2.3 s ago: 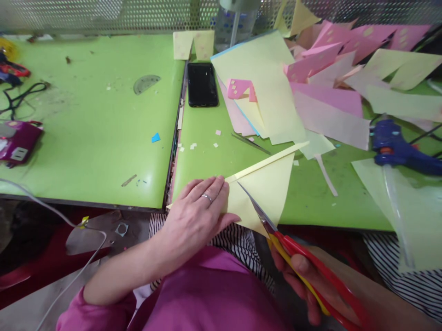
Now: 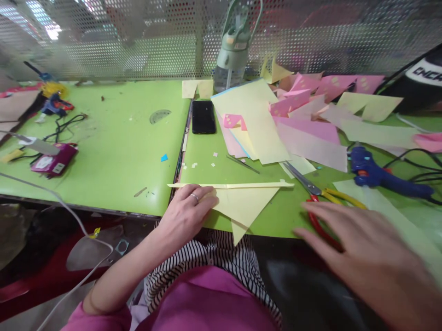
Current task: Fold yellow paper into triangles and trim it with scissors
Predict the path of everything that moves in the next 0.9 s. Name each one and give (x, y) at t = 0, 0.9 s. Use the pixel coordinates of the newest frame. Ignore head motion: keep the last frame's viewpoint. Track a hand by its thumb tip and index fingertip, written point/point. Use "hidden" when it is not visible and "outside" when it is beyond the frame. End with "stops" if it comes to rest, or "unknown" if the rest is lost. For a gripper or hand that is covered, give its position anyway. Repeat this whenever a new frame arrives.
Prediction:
folded yellow paper triangle: (240, 202) (233, 194)
left hand: (208, 203)/(218, 200) (214, 197)/(211, 189)
right hand: (298, 230)/(295, 205) (243, 196)/(250, 190)

